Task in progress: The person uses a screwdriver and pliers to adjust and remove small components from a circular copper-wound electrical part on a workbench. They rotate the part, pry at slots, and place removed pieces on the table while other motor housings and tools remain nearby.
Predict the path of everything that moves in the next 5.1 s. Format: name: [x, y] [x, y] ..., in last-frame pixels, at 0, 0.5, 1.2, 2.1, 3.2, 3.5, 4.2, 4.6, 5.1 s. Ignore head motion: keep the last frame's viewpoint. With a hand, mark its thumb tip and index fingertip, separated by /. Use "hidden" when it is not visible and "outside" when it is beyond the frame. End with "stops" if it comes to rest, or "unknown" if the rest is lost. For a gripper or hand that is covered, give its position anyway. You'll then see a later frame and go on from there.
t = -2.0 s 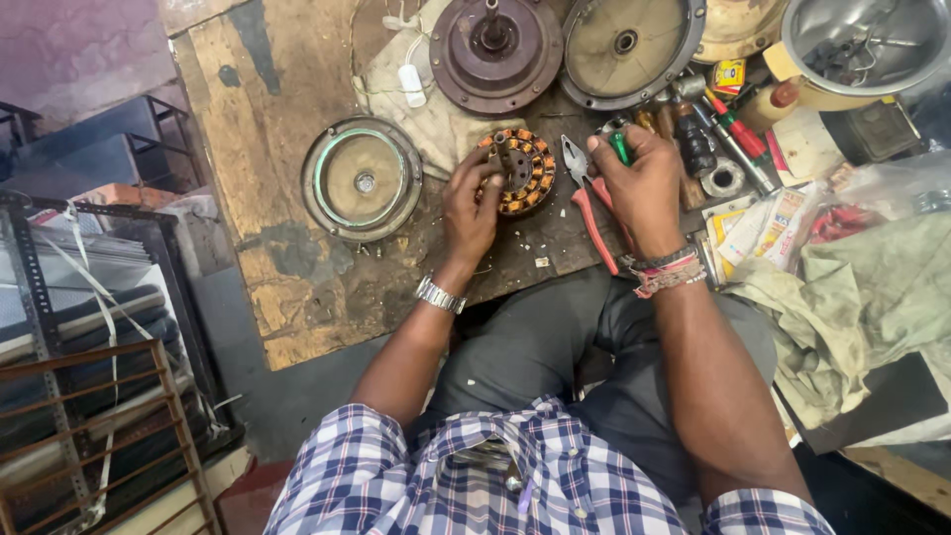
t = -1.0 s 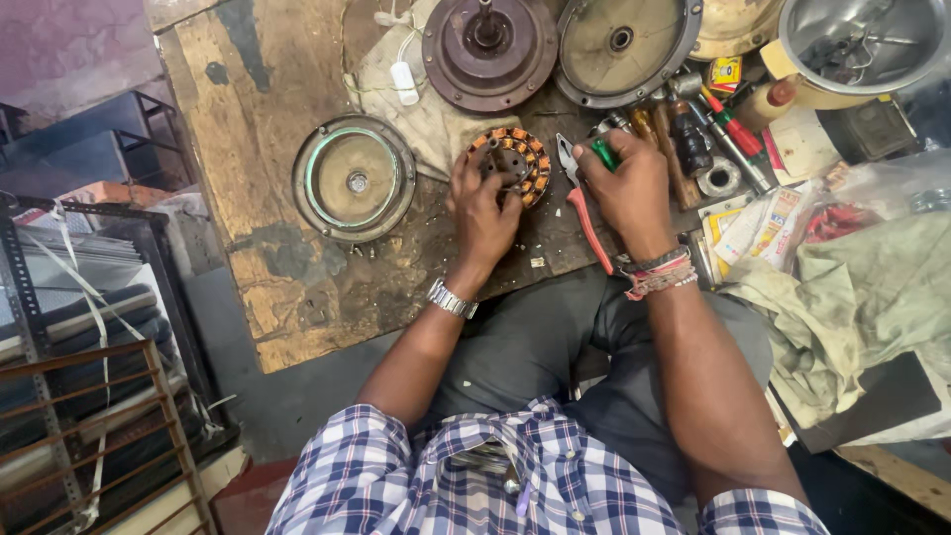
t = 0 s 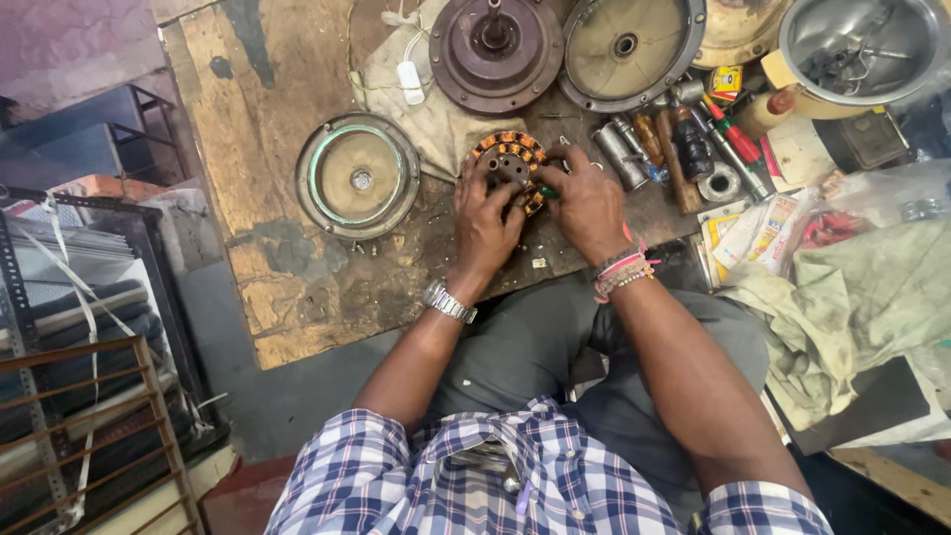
small green screwdriver: [544, 190] [557, 184] [586, 163] [583, 166] [581, 169] [581, 168] [582, 170] [578, 172] [572, 174]
small loop of copper wire: hidden hidden hidden hidden hidden [489, 261] [464, 231] [447, 212] [447, 212]
left hand: [519, 206]/[515, 185] [495, 194]/[491, 181] [425, 146]/[422, 139] [487, 204]/[488, 201] [479, 222]/[495, 208] [473, 261]/[486, 257] [463, 222]/[471, 207] [547, 194]/[529, 191] [524, 195]/[520, 187]
right hand: [553, 194]/[536, 173] [554, 187]/[545, 167] [571, 164]/[577, 155] [570, 170]/[583, 162] [572, 174]/[583, 168] [572, 175]/[583, 168] [582, 184]/[587, 171] [579, 185]/[582, 169] [571, 185]/[571, 169]

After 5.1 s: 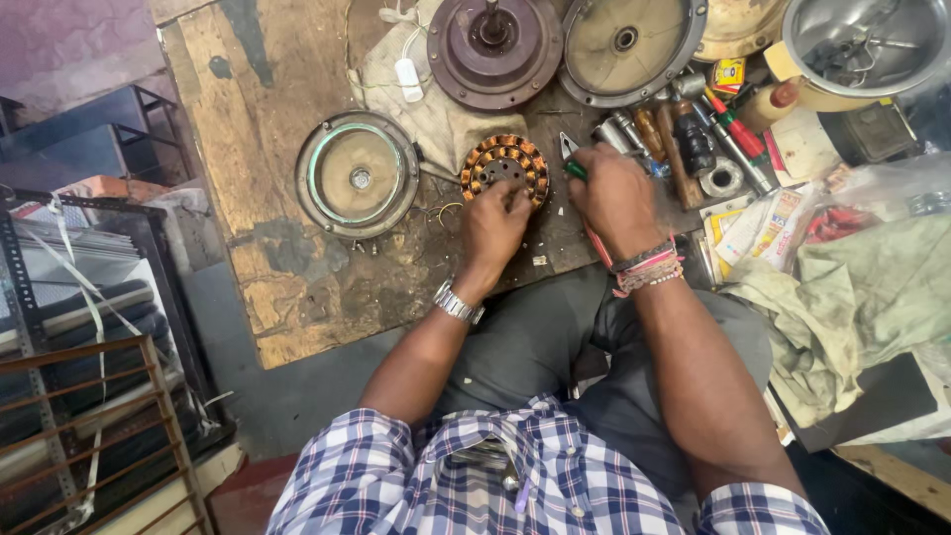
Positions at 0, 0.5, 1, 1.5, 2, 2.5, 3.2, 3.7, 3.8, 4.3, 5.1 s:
small green screwdriver: [574, 169] [571, 169] [535, 197] [568, 165] [613, 154] [561, 192] [541, 257] [568, 222] [606, 182] [642, 148] [526, 213]
left hand: [525, 191]/[521, 183] [503, 211]/[492, 219] [484, 224]/[468, 223] [483, 185]/[470, 173] [502, 222]/[500, 215] [510, 233]/[505, 210] [444, 209]/[469, 191] [470, 185]/[525, 174] [469, 193]/[526, 190] [501, 173]/[484, 162] [478, 161]/[473, 142]
right hand: [572, 180]/[572, 164] [569, 178]/[562, 161] [527, 204]/[527, 187] [555, 168]/[569, 163] [587, 160]/[595, 157] [558, 203]/[561, 188] [521, 272]/[499, 272] [540, 250]/[510, 220] [575, 172]/[579, 150] [624, 146]/[613, 119] [514, 215]/[510, 195]

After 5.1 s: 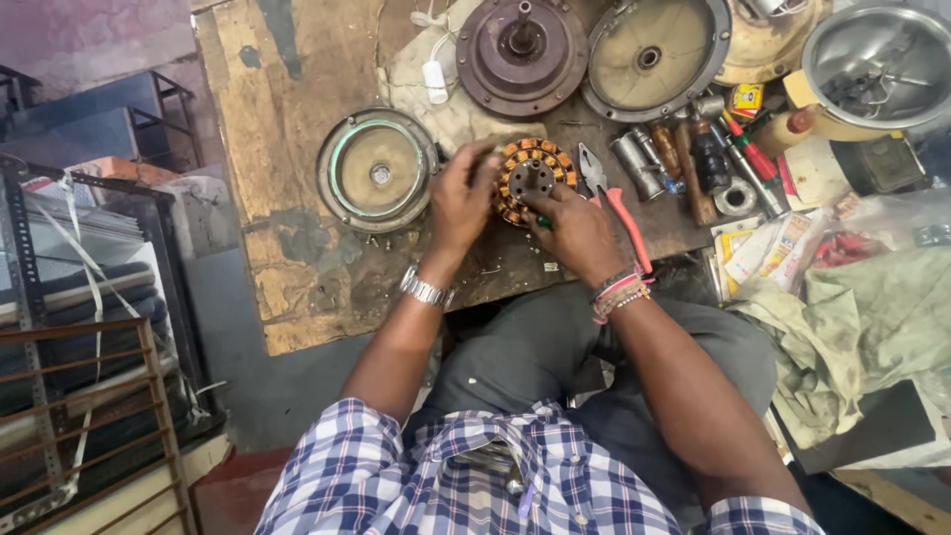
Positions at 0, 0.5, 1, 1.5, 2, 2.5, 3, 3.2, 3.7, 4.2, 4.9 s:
small green screwdriver: [541, 220] [560, 203] [577, 186] [597, 173] [553, 201] [556, 198] [557, 202] [554, 205] [547, 207] stops
left hand: [499, 166]/[495, 147] [516, 214]/[517, 189] [505, 205]/[509, 192] [514, 201]/[519, 189] [525, 202]/[524, 191] [527, 215]/[529, 182] [529, 206]/[530, 189] [528, 207]/[531, 194] [520, 203]/[516, 197] [525, 205]/[513, 199] [522, 197]/[515, 181]
right hand: [530, 222]/[527, 201] [544, 206]/[549, 195] [553, 183]/[559, 181] [571, 168]/[575, 162] [542, 211]/[539, 193] [543, 206]/[546, 194] [543, 208]/[549, 197] [543, 213]/[546, 198] stops

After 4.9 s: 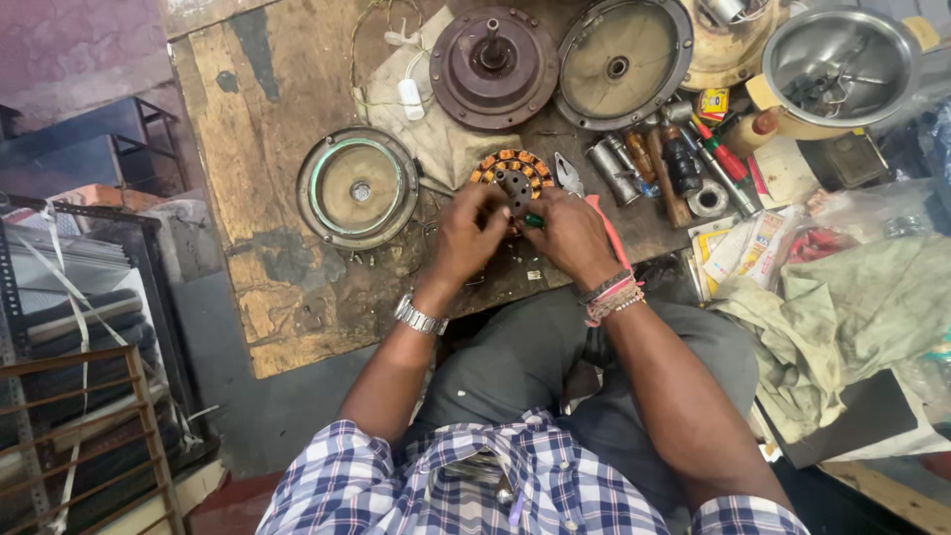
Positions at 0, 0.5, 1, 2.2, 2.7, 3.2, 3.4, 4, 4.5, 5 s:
copper-wound circular stator: [513, 186] [518, 189] [524, 193] [543, 195] [537, 194] stops
small green screwdriver: [530, 220] [532, 223] [582, 193] [576, 208] [606, 199] [585, 209] [572, 213] [556, 219] [560, 207] [581, 191]
left hand: [507, 209]/[499, 193] [514, 189]/[506, 166] [517, 185]/[511, 160] [482, 222]/[475, 220] [530, 217]/[526, 204] [545, 231]/[543, 223] [543, 230]/[538, 225] stops
right hand: [525, 229]/[525, 213] [529, 232]/[530, 216] [554, 190]/[561, 181] [572, 227]/[573, 182] [593, 210]/[596, 190] [578, 218]/[577, 203] [566, 220]/[562, 202] [545, 229]/[543, 212] [556, 215]/[563, 206] [567, 193]/[574, 188]

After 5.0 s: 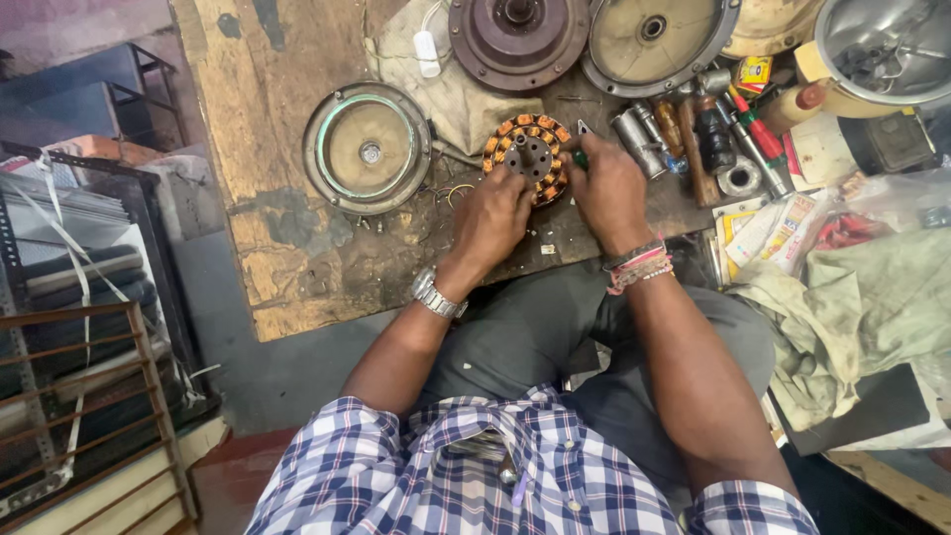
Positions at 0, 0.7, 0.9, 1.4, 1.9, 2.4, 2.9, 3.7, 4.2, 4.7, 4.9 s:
small green screwdriver: [578, 158] [586, 159] [582, 159] [548, 191] [548, 199] [561, 183] [587, 160] [626, 146] [693, 147] [626, 143] [626, 143]
left hand: [531, 195]/[525, 192] [547, 177]/[543, 169] [541, 165]/[535, 161] [487, 206]/[493, 181] [530, 227]/[536, 208] [520, 178]/[510, 172] [496, 143]/[490, 138] [515, 210]/[508, 207] [481, 189]/[457, 155] [469, 202]/[487, 180] [457, 181]/[527, 175]
right hand: [562, 158]/[571, 153] [570, 161]/[584, 154] [570, 166]/[580, 155] [545, 202]/[544, 184] [543, 211]/[537, 191] [553, 191]/[557, 180] [577, 167]/[580, 155] [610, 147]/[624, 138] [674, 139]/[689, 135] [573, 201]/[581, 162] [495, 317]/[471, 248]

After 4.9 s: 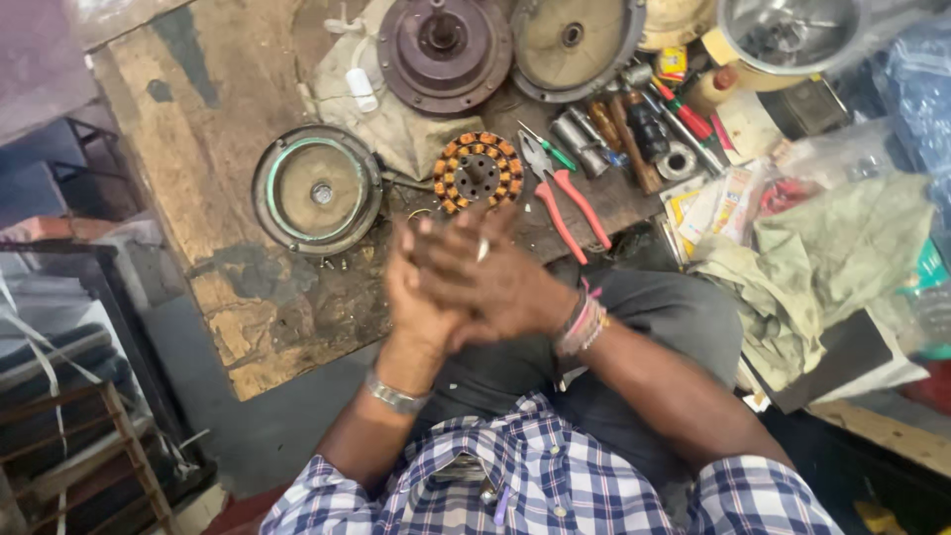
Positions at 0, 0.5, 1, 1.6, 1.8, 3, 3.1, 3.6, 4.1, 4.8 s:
black domed motor cover with tan interior: [576, 39] [576, 39] [576, 39] [576, 39] [576, 39] [509, 9] [486, 27] [466, 44] stops
left hand: [384, 215]/[450, 200] [255, 225]/[344, 168] [282, 209]/[370, 157] [452, 247]/[381, 204] [459, 254]/[388, 212] [460, 250]/[405, 213] [459, 250]/[406, 213] [462, 249]/[413, 212] [460, 248]/[415, 212] [466, 247]/[424, 210]
right hand: [445, 341]/[406, 279] [461, 213]/[431, 160] [490, 206]/[480, 167] [589, 128]/[622, 81] [606, 108]/[647, 59] [509, 70]/[525, 39] [484, 76]/[500, 43] [653, 101]/[676, 78] [680, 99]/[689, 73] [622, 133]/[648, 111]

